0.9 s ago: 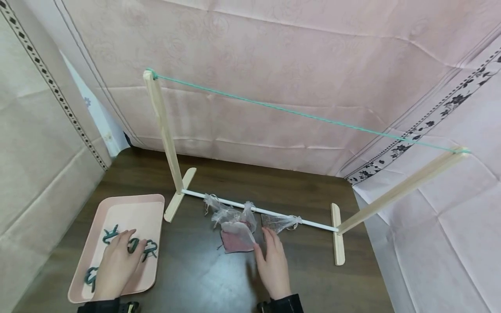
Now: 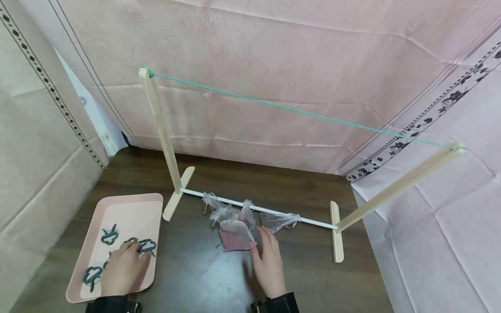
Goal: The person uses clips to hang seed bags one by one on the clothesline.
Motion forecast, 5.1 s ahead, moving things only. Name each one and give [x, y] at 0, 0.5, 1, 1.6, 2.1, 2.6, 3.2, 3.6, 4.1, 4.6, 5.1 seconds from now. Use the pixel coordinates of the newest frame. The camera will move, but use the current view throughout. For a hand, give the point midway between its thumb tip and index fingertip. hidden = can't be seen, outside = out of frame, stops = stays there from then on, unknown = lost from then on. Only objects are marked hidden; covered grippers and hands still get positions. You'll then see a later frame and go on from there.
dark green plastic clip: [147, 247] [148, 249] [148, 251] [147, 256] [147, 256] [142, 254] [164, 243] [192, 237] [224, 241] [233, 243] [236, 240]
left hand: [141, 250] [144, 256] [144, 258] [144, 260] [144, 258] [142, 254] [166, 242] [193, 236] [225, 240] [232, 240] [232, 235]
right hand: [253, 236] [252, 236] [251, 237] [251, 238] [250, 239] [250, 239] [246, 238] [241, 239] [232, 244] [234, 245] [236, 245]

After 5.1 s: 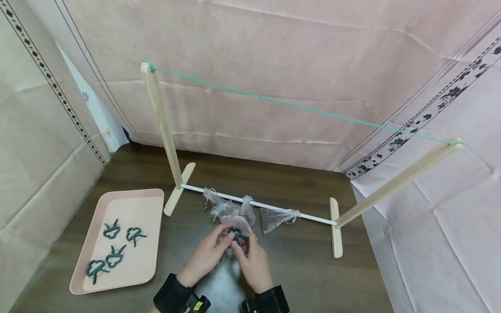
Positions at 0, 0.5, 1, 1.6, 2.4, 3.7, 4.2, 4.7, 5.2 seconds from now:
dark green plastic clip: [236, 235] [235, 236] [235, 240] [239, 241] [239, 240] [236, 240] [238, 242] [244, 241] [253, 241]
left hand: [232, 230] [232, 235] [233, 240] [231, 242] [232, 241] [230, 240] [232, 241] [232, 240] [228, 231]
right hand: [235, 240] [237, 243] [240, 244] [245, 242] [246, 243] [243, 244] [246, 246] [251, 247] [261, 248]

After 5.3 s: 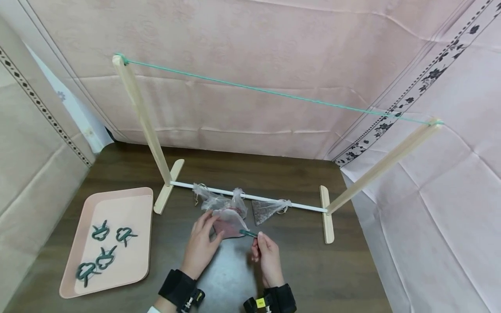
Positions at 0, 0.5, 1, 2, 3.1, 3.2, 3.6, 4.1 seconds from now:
dark green plastic clip: [247, 233] [254, 233] [254, 233] [256, 220] [245, 181] [241, 178] [219, 165] [210, 145]
mesh bag of pink seeds: [229, 223] [230, 224] [231, 228] [228, 228] [198, 197] [193, 194] [175, 179] [152, 147]
left hand: [220, 224] [219, 221] [219, 221] [219, 221] [192, 190] [186, 186] [164, 166] [140, 130]
right hand: [255, 239] [261, 240] [262, 240] [264, 225] [254, 187] [250, 182] [229, 170] [222, 152]

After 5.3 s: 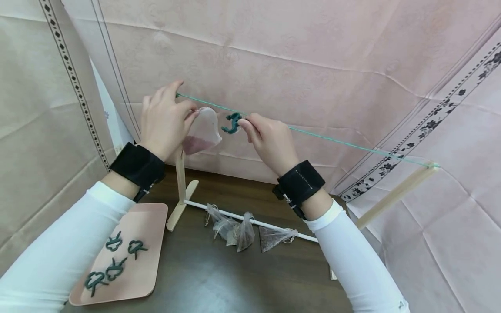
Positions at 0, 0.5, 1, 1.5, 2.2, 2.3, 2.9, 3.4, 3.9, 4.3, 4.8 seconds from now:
dark green plastic clip: [233, 123] [220, 105] [213, 103] [208, 106] [208, 105] [207, 106] [208, 118] [206, 124] stops
mesh bag of pink seeds: [201, 132] [202, 129] [203, 129] [202, 131] [201, 132] [200, 132] [205, 140] [210, 145] stops
left hand: [196, 110] [196, 105] [197, 104] [199, 104] [200, 107] [200, 108] [200, 120] [200, 126] [199, 148] [182, 172] [157, 203]
right hand: [243, 130] [229, 112] [219, 107] [215, 108] [210, 112] [209, 113] [214, 115] [230, 140] [251, 175] [260, 197] [269, 227]

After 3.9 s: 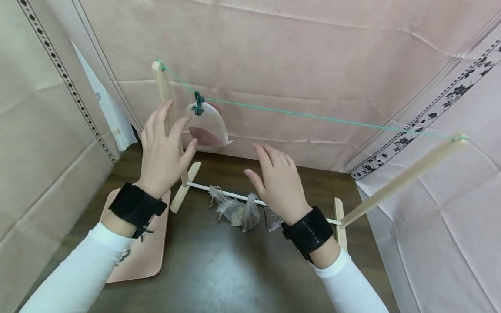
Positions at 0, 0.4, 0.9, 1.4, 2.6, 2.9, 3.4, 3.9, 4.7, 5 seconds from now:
dark green plastic clip: [140, 232] [140, 232] [140, 232] [140, 232] [145, 233] [145, 235] [144, 227] [170, 218] [234, 243] [234, 245]
left hand: [191, 130] [176, 157] [155, 190] [148, 221] [144, 235] [142, 235] [141, 229] [174, 219] [236, 244] [236, 244]
right hand: [249, 158] [260, 182] [271, 213] [282, 225] [273, 235] [271, 239] [269, 241] [259, 235] [243, 234] [239, 239]

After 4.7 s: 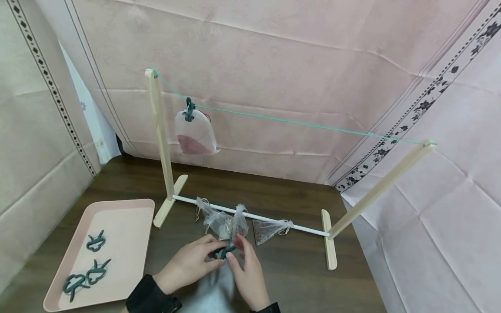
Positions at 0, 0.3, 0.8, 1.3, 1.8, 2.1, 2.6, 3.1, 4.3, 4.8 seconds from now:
dark green plastic clip: [222, 252] [223, 254] [232, 256] [236, 254] [237, 252] [235, 256] [232, 256] [227, 256] [220, 259] [225, 257]
left hand: [224, 254] [225, 253] [231, 254] [234, 254] [231, 253] [230, 257] [226, 258] [221, 258] [214, 259] [218, 258]
right hand: [231, 243] [228, 249] [232, 257] [242, 256] [243, 257] [242, 259] [239, 260] [235, 260] [228, 266] [232, 265]

